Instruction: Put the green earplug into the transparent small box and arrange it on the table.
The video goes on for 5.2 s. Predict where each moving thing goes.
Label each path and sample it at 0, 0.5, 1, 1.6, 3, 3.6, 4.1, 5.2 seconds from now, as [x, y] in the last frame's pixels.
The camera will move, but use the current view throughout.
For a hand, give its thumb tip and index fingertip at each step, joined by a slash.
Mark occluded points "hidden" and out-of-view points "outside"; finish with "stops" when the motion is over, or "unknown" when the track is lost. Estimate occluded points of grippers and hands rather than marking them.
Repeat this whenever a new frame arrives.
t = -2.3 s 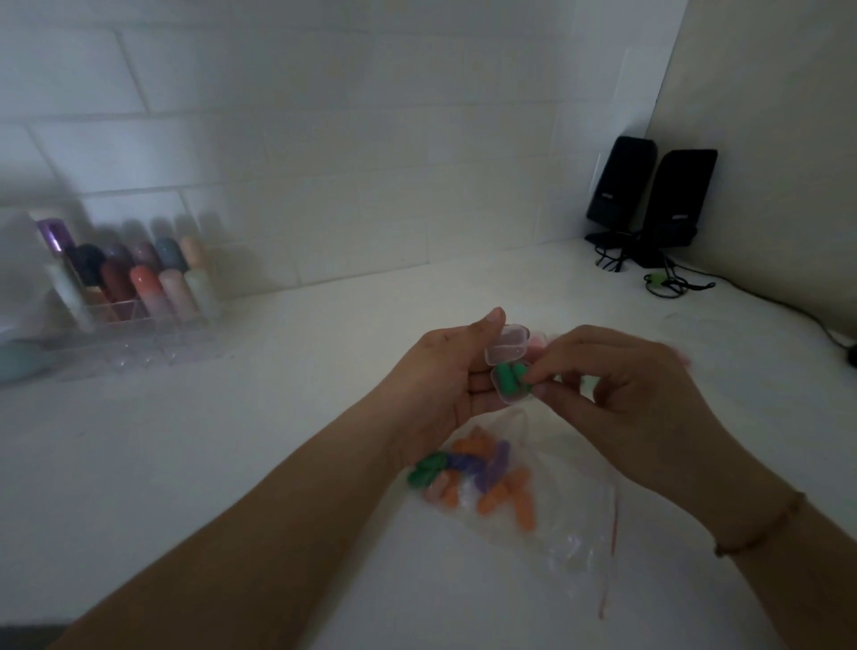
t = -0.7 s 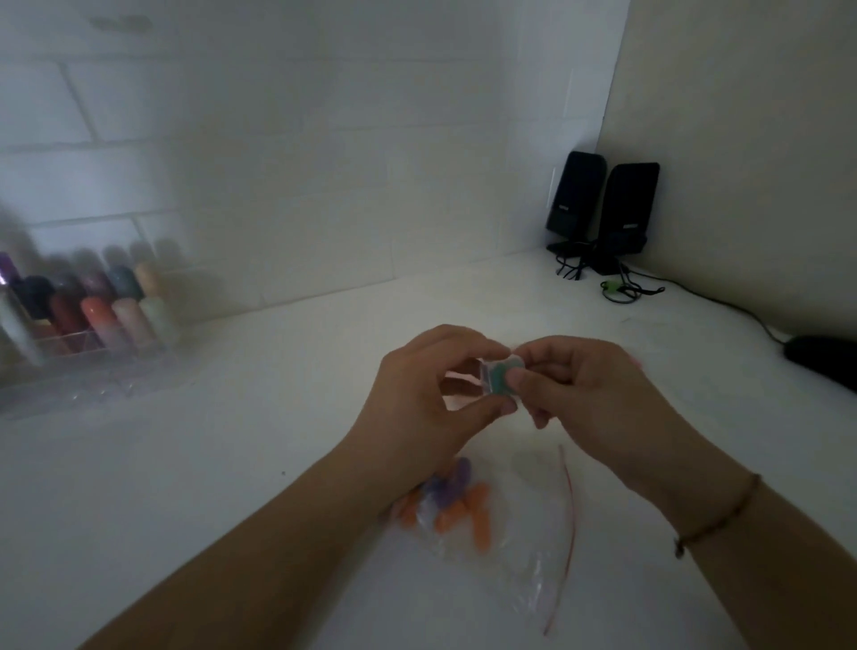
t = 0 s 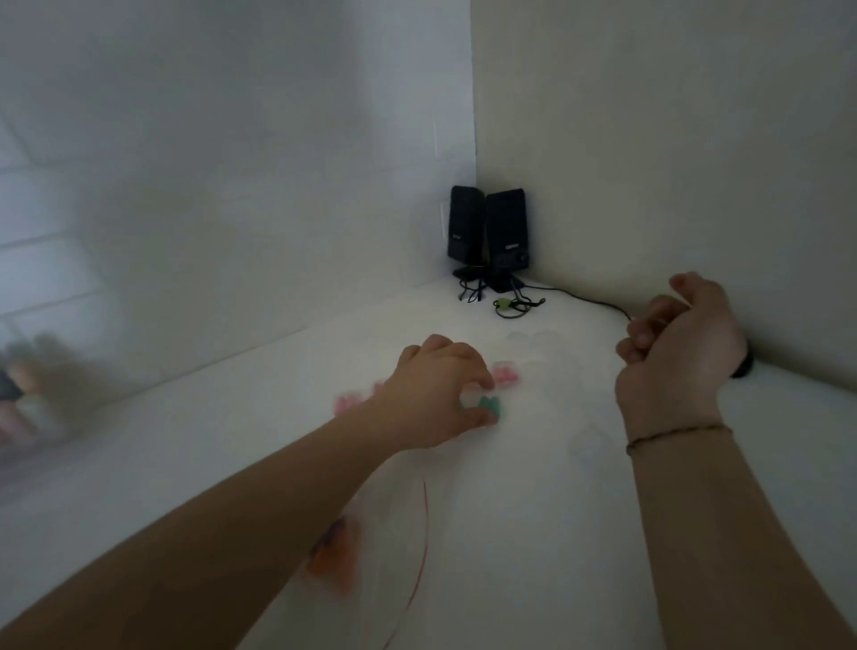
small transparent box: [487, 406] hidden hidden [436, 416] stops
small transparent box: hidden hidden [549, 402] [330, 401] [310, 408] [304, 422] [244, 422] [270, 437]
clear zip bag of earplugs: [362, 556] [362, 556] [362, 556] [362, 556] [362, 556] [362, 556] [362, 556] [340, 495]
green earplug: [493, 406] hidden hidden [442, 413] stops
left hand: [500, 412]/[497, 383] [588, 461]/[599, 406] [558, 420]/[559, 378] [302, 405]/[339, 373] [303, 414]/[324, 401] [304, 467]/[342, 419] [282, 432]/[281, 416] [284, 489]/[307, 407]

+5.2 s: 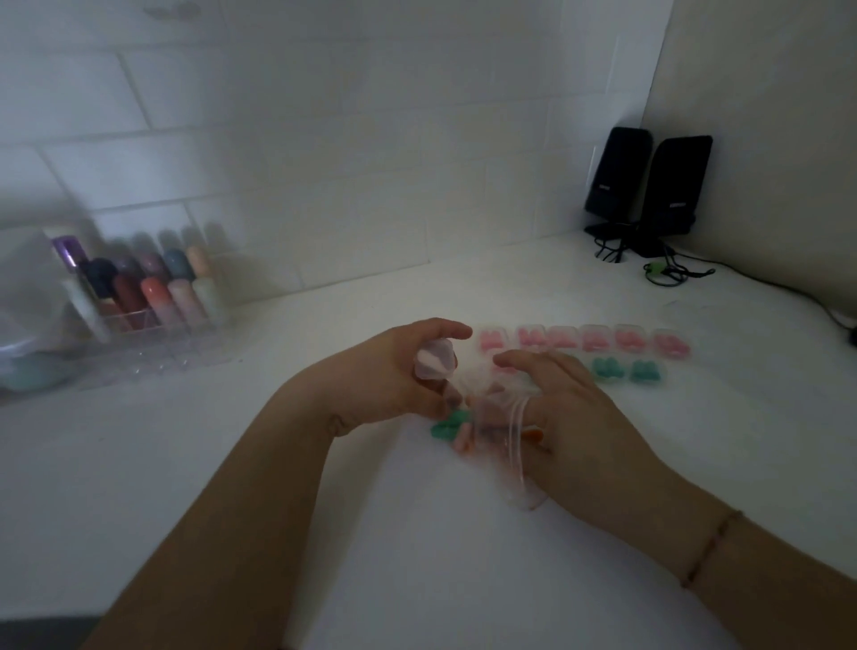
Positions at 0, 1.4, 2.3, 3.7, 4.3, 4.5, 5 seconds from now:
small transparent box: [435, 359] [444, 358] [482, 359] [436, 375] [440, 371] [443, 371] [443, 377]
clear zip bag of earplugs: [489, 432] [545, 440] [536, 449] [509, 432] [496, 431] [495, 434] [525, 433]
green earplug: hidden [629, 416] [491, 371] [428, 382] [435, 380] [438, 382] [437, 388]
green earplug: hidden [461, 439] [461, 439] [461, 439] [461, 439] [458, 452] [493, 430]
left hand: [447, 413]/[472, 337] [462, 397]/[480, 342] [474, 294]/[529, 363] [448, 419]/[473, 369] [448, 419]/[478, 362] [449, 421]/[480, 363] [447, 427]/[478, 367]
right hand: [496, 435]/[479, 424] [657, 424]/[639, 410] [515, 371]/[502, 374] [499, 451]/[486, 439] [480, 440]/[491, 439] [485, 448]/[488, 405] [528, 433]/[501, 404]

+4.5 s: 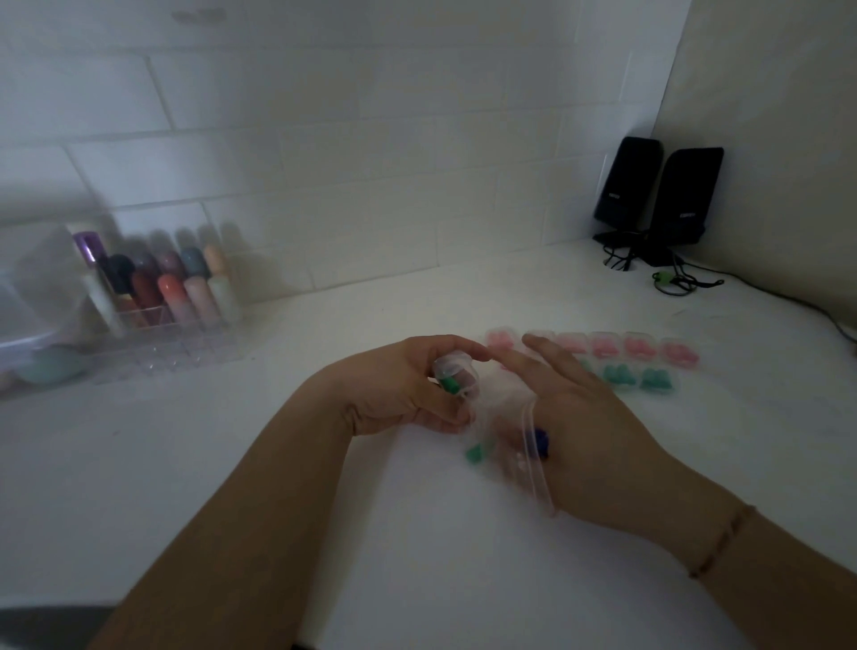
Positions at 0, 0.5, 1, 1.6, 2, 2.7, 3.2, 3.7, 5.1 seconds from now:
small transparent box: [455, 374] [454, 380] [444, 355] [502, 373] [504, 381] [508, 386] [515, 398] [546, 386] [532, 366]
clear zip bag of earplugs: [506, 437] [534, 437] [563, 471] stops
green earplug: [450, 385] [449, 391] [466, 389] [495, 386] [498, 402] hidden hidden [554, 400] [525, 377]
green earplug: [477, 453] [514, 432] [683, 405] [528, 359] [523, 363] [517, 377] [541, 364] [565, 351] [556, 366]
left hand: [460, 423]/[491, 367] [458, 429]/[489, 370] [468, 370]/[474, 354] [512, 323]/[543, 380] [536, 377]/[551, 394] [530, 406]/[538, 404] [534, 444]/[554, 436] [547, 429]/[569, 358] [532, 404]/[574, 369]
right hand: [496, 451]/[499, 408] [538, 438]/[514, 408] [701, 393]/[678, 389] [543, 364]/[535, 379] [518, 392]/[528, 381] [533, 376]/[525, 383] [536, 402]/[502, 387] [553, 358]/[540, 356] [546, 376]/[521, 347]

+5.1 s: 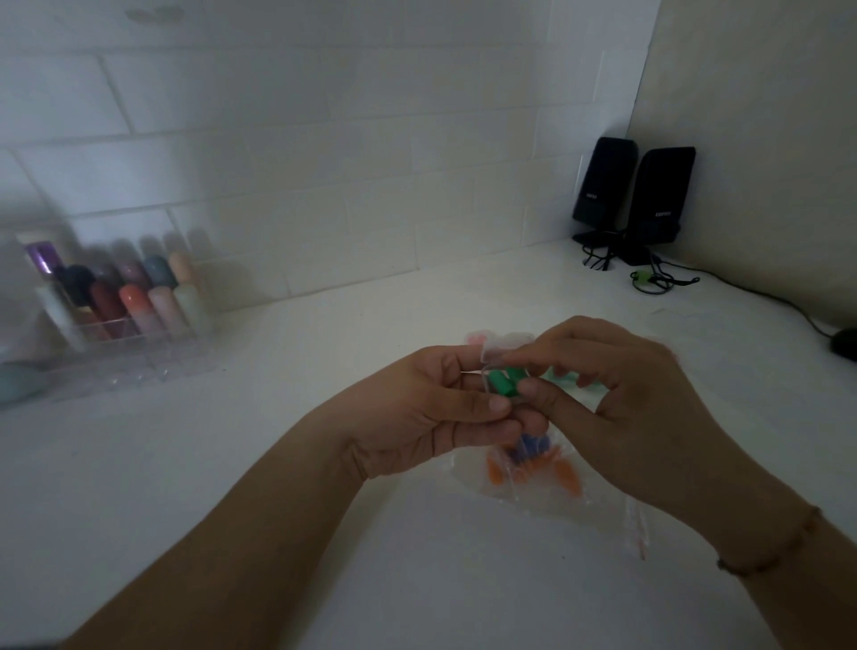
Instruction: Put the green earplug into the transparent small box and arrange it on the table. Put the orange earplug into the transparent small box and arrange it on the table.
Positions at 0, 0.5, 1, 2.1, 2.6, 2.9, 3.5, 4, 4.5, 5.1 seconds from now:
small transparent box: [506, 371] [510, 371] [496, 368] [635, 367] [676, 382] stops
small transparent box: hidden hidden hidden hidden hidden hidden [584, 337] [561, 338] [559, 336] [571, 329]
green earplug: [499, 383] [503, 387] [495, 370] [656, 363] hidden hidden hidden hidden hidden hidden
green earplug: [513, 378] [515, 386] [506, 370] [668, 365] hidden hidden hidden hidden hidden hidden
left hand: [507, 411]/[549, 374] [507, 414]/[549, 367] [501, 359]/[525, 344] [670, 373]/[660, 345] [737, 391]/[743, 340] [724, 373]/[777, 366] [575, 328]/[592, 328] [547, 330]/[566, 329] [526, 304]/[598, 346] [564, 324]/[573, 313]
right hand: [520, 382]/[495, 353] [523, 385]/[512, 377] [561, 333]/[544, 337] outside outside outside [594, 335]/[589, 318] [557, 349]/[559, 313] [585, 350]/[594, 307] [604, 335]/[606, 315]

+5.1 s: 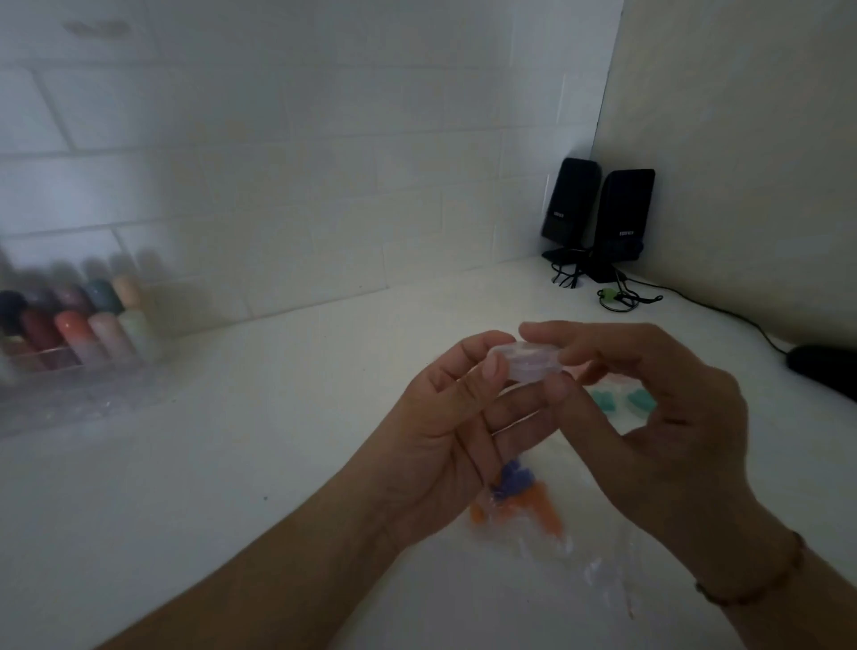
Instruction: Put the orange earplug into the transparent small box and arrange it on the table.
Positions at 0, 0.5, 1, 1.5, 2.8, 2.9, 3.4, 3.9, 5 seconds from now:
small transparent box: [526, 362] [514, 360] [538, 380] [435, 362] [431, 373] [436, 369] [447, 369] [472, 382] [463, 387]
clear zip bag of earplugs: [538, 517] [538, 517] [538, 517] [538, 517] [501, 497] [499, 496] [492, 495] [516, 499] [516, 499]
orange earplug: hidden hidden hidden hidden hidden hidden [500, 506] [562, 381] [463, 402]
left hand: [517, 360]/[532, 342] [516, 370]/[515, 349] [555, 432]/[536, 373] [446, 345]/[468, 340] [448, 337]/[472, 331] [452, 338]/[477, 332] [455, 334]/[483, 333] [481, 341]/[509, 347] [459, 352]/[483, 355]
right hand: [559, 369]/[560, 348] [550, 357]/[538, 348] [555, 347]/[536, 348] [637, 487]/[628, 491] [505, 543]/[508, 511] [510, 539]/[510, 514] [500, 530]/[492, 515] [573, 416]/[557, 378] [595, 441]/[598, 442]

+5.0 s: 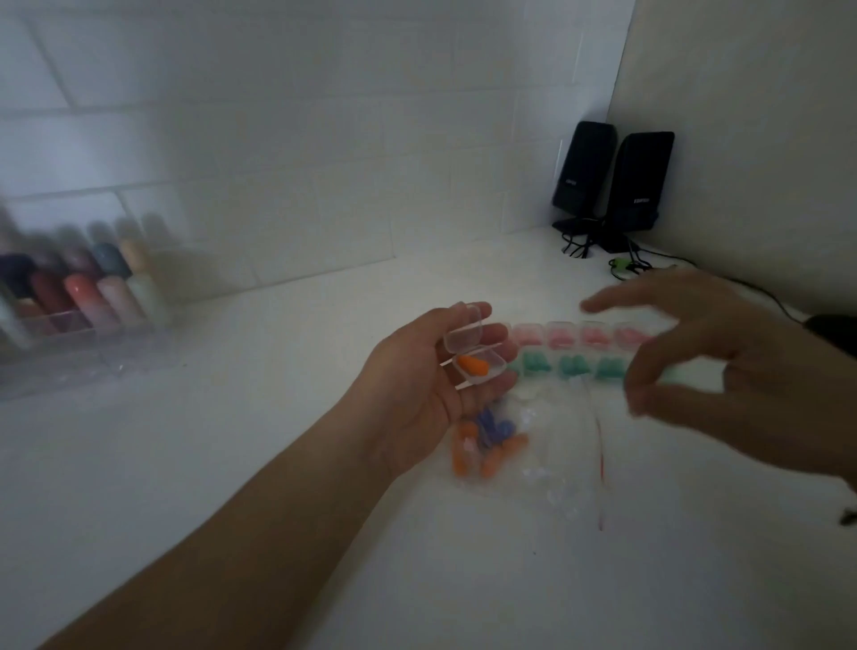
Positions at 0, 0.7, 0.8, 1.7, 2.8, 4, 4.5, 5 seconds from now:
small transparent box: [473, 350] [466, 354] [463, 353] [493, 356] [502, 375] [471, 388] [466, 392] [462, 396]
clear zip bag of earplugs: [522, 449] [513, 437] [518, 427] [523, 454] [523, 454] [388, 465] [380, 452] [373, 440]
orange earplug: [473, 365] [466, 364] [464, 363] [482, 382] hidden [466, 388] [461, 392] [457, 396]
orange earplug: [514, 444] [514, 444] [540, 427] [548, 336] [509, 369] [478, 388] [472, 392] [467, 395]
left hand: [469, 314]/[493, 318] [456, 316]/[484, 321] [455, 315]/[483, 320] [509, 369]/[527, 320] [510, 382]/[521, 307] [392, 500]/[419, 401] [601, 453]/[573, 306] [799, 411]/[752, 368]
right hand: [607, 399]/[610, 401] [499, 449]/[491, 413] [526, 446]/[531, 421] [572, 352]/[532, 311] [548, 355]/[552, 345] [461, 406]/[470, 362] [605, 313]/[603, 299] outside

